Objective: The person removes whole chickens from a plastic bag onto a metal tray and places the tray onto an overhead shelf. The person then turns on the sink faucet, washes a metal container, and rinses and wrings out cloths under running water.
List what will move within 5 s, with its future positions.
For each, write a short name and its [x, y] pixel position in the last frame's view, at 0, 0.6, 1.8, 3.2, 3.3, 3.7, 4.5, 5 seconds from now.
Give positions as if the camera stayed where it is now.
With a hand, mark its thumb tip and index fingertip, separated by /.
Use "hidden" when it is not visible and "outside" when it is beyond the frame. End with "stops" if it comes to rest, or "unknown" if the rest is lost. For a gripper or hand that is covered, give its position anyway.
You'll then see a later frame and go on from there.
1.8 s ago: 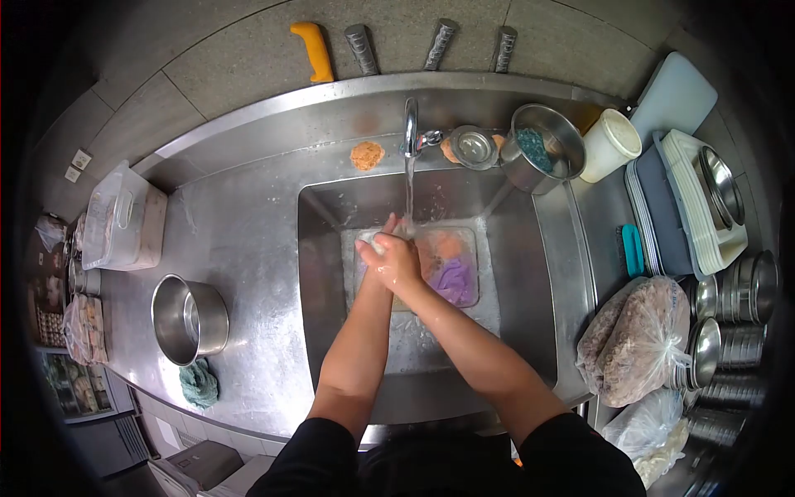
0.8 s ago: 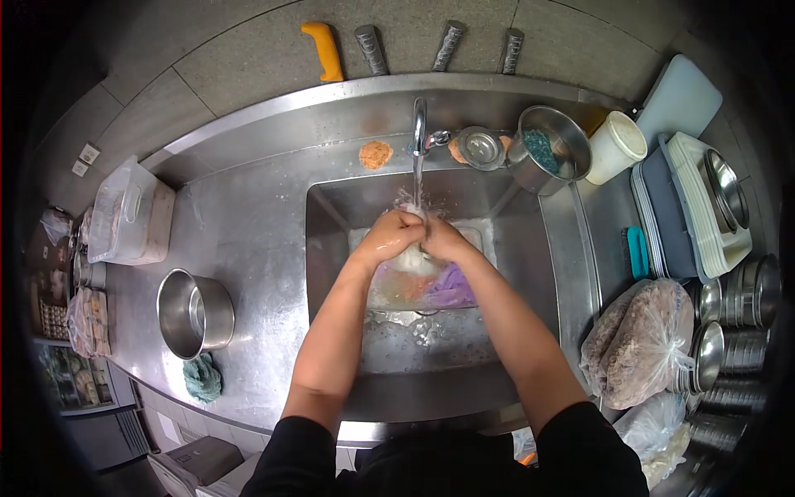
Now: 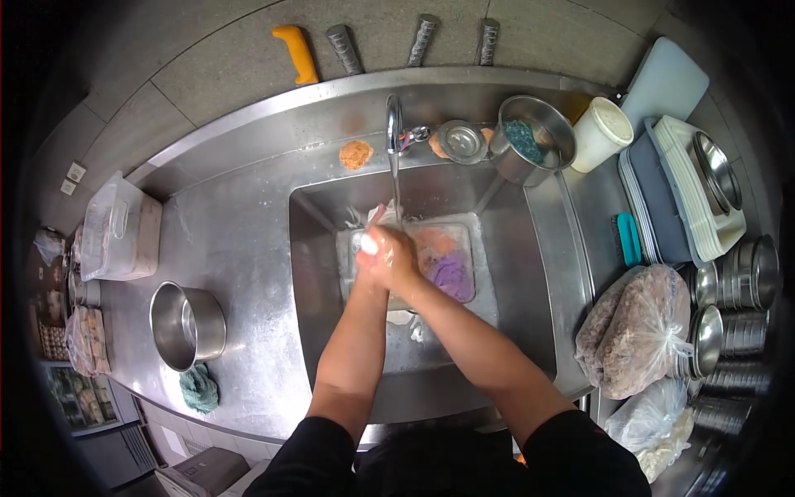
white cloth: [374, 241] [389, 229] [405, 242] [259, 213] stops
salmon-pink cloth: [426, 258] [426, 258] [426, 258] [406, 264] [407, 269] [399, 234] [400, 231] [364, 235]
left hand: [379, 227]/[394, 219] [378, 220]/[397, 220] [392, 216]/[403, 217] [226, 219]/[201, 215] [241, 232]/[219, 224] [378, 227]/[397, 233] [398, 213]/[393, 201] [349, 217]/[358, 209]
right hand: [364, 248]/[374, 237] [388, 194]/[399, 189] [406, 206]/[409, 210] [393, 277]/[400, 257] [400, 281]/[404, 268] [393, 223]/[390, 223] [430, 228]/[439, 205] [391, 213]/[387, 204]

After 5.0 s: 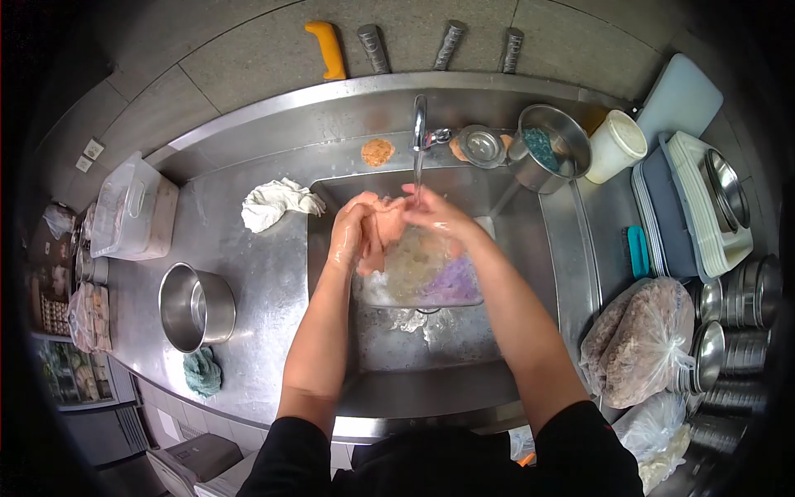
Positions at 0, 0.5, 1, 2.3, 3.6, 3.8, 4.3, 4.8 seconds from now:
salmon-pink cloth: [380, 227] [414, 213] [410, 206] [422, 229] [402, 217] [408, 225] [407, 212] [403, 224]
left hand: [366, 210]/[376, 203] [388, 198]/[397, 194] [400, 202]/[422, 211] [406, 221]/[421, 222] [368, 203]/[379, 214] [403, 199]/[428, 205] [402, 205]/[414, 203] [402, 217]/[414, 218]
right hand: [407, 209]/[404, 201] [434, 200]/[433, 198] [400, 201]/[397, 197] [407, 200]/[415, 204] [410, 205]/[410, 205] [378, 233]/[385, 232] [393, 206]/[401, 211] [389, 223]/[399, 227]

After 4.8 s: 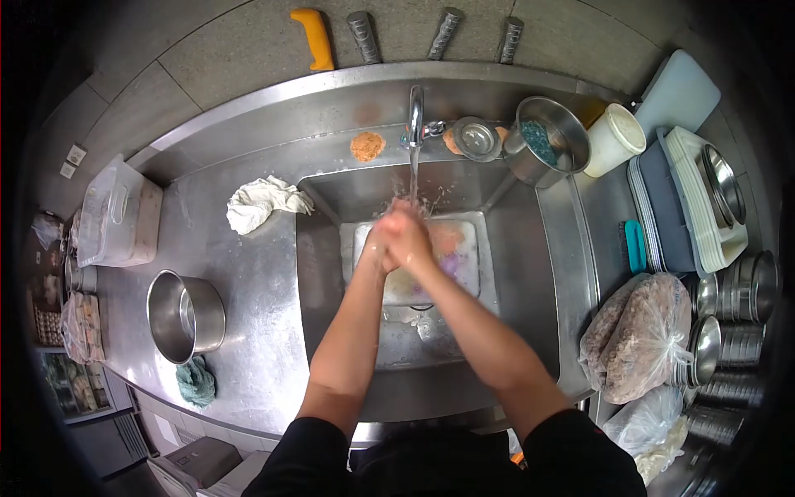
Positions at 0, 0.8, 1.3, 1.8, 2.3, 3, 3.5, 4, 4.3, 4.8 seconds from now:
salmon-pink cloth: [396, 222] [404, 220] [411, 221] [401, 215] [256, 196] [250, 200] stops
salmon-pink cloth: [446, 237] [446, 237] [446, 237] [442, 236] [439, 235] [439, 244] [411, 215] [409, 209] [418, 219] [410, 223]
left hand: [395, 215]/[407, 215] [401, 214]/[410, 211] [392, 197]/[409, 204] [386, 200]/[394, 210] [268, 205]/[240, 187] [293, 238]/[268, 214] [383, 236]/[396, 238] [396, 201]/[402, 203] [423, 215]/[416, 201] [359, 215]/[347, 204]
right hand: [382, 222]/[392, 226] [392, 215]/[402, 224] [412, 198]/[412, 197] [395, 186]/[392, 200] [403, 240]/[416, 224] [431, 257]/[431, 241] [417, 200]/[408, 195] [403, 197]/[406, 198] [447, 213]/[456, 194] [416, 203]/[414, 198]

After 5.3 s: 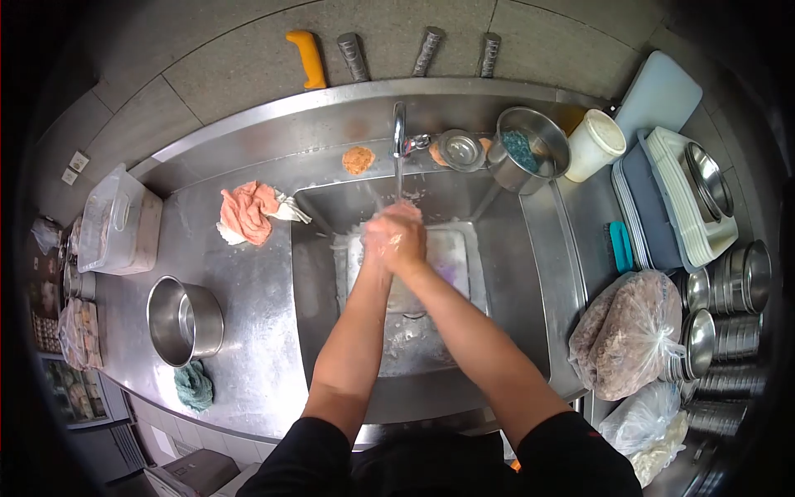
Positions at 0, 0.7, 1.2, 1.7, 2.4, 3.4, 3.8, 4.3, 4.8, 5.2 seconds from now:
salmon-pink cloth: [394, 221] [392, 222] [402, 230] [403, 240] [381, 228] [387, 229] [392, 226] [395, 229] [395, 218] [307, 206]
left hand: [395, 213]/[396, 209] [382, 225]/[396, 227] [388, 223]/[399, 225] [395, 227]/[407, 224] [336, 223]/[346, 220] [382, 218]/[396, 224] [383, 216]/[397, 213] [377, 209]/[397, 215] [388, 208]/[394, 207] [297, 184]/[298, 190]
right hand: [373, 233]/[376, 225] [382, 215]/[382, 213] [391, 203]/[398, 209] [397, 215]/[405, 221] [395, 214]/[394, 212] [377, 226]/[384, 237] [392, 213]/[397, 220] [403, 204]/[402, 214] [393, 197]/[401, 212] [389, 221]/[391, 222]

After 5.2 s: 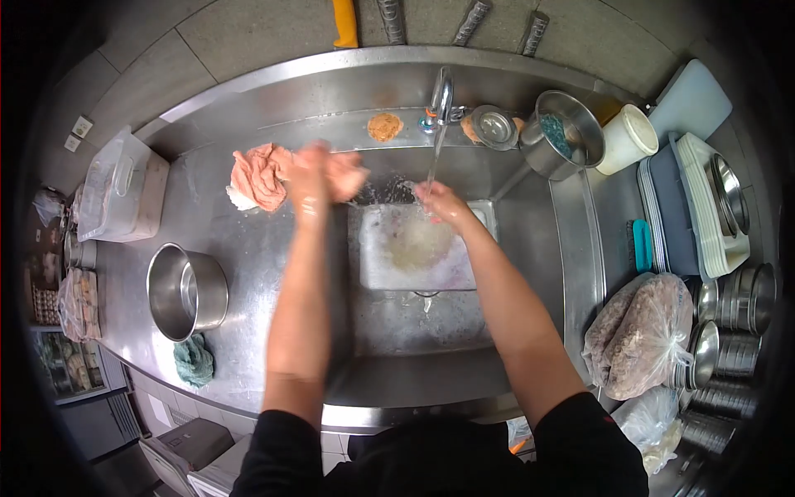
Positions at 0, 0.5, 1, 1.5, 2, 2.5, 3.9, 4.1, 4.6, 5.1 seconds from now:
salmon-pink cloth: [330, 171] [246, 133] stops
purple cloth: [446, 271] [441, 266] [404, 217] [429, 213] [421, 211] [404, 202] [438, 202] [429, 217] [411, 207] [437, 192]
left hand: [321, 146]/[320, 154] [294, 195]/[279, 183] [411, 184]/[431, 197] [408, 188]/[421, 191] [426, 164]/[427, 166] [374, 175]/[387, 179] [413, 159]/[423, 175] [406, 147]/[414, 174] [403, 192]/[419, 192] [413, 196]/[427, 210]
right hand: [414, 194]/[415, 195] [438, 257]/[443, 255] [394, 203]/[392, 205] [431, 157]/[438, 167] [420, 171]/[417, 164] [386, 181]/[390, 172] [438, 157]/[438, 156] [412, 197]/[424, 187] [390, 203]/[403, 202] [417, 173]/[427, 174]

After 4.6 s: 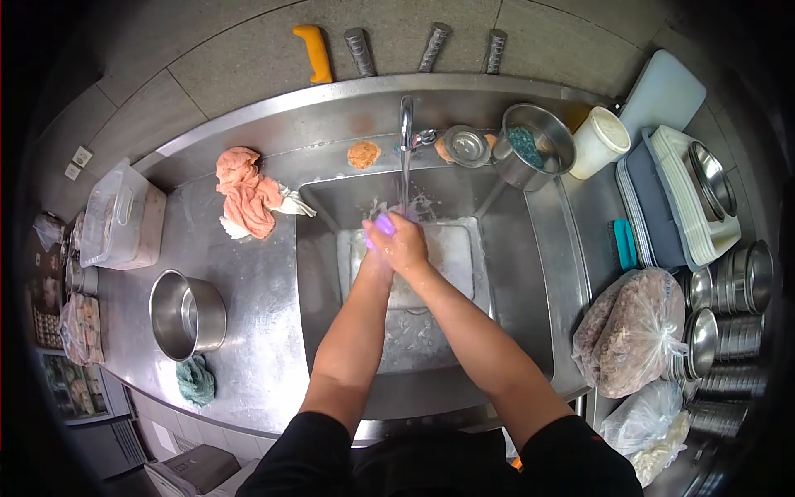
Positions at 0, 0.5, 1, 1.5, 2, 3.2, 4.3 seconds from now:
purple cloth: [384, 227] [408, 212] [412, 234] [374, 228] [392, 224] [397, 230] [397, 237]
left hand: [382, 215]/[397, 214] [392, 218]/[406, 230] [409, 217]/[410, 215] [348, 207]/[357, 196] [386, 210]/[411, 202] [386, 217]/[401, 215] [390, 206]/[405, 212]
right hand: [367, 225]/[380, 224] [393, 196]/[403, 196] [420, 221]/[434, 207] [398, 222]/[400, 212] [367, 243]/[370, 226] [385, 210]/[397, 202] [410, 201]/[398, 207]

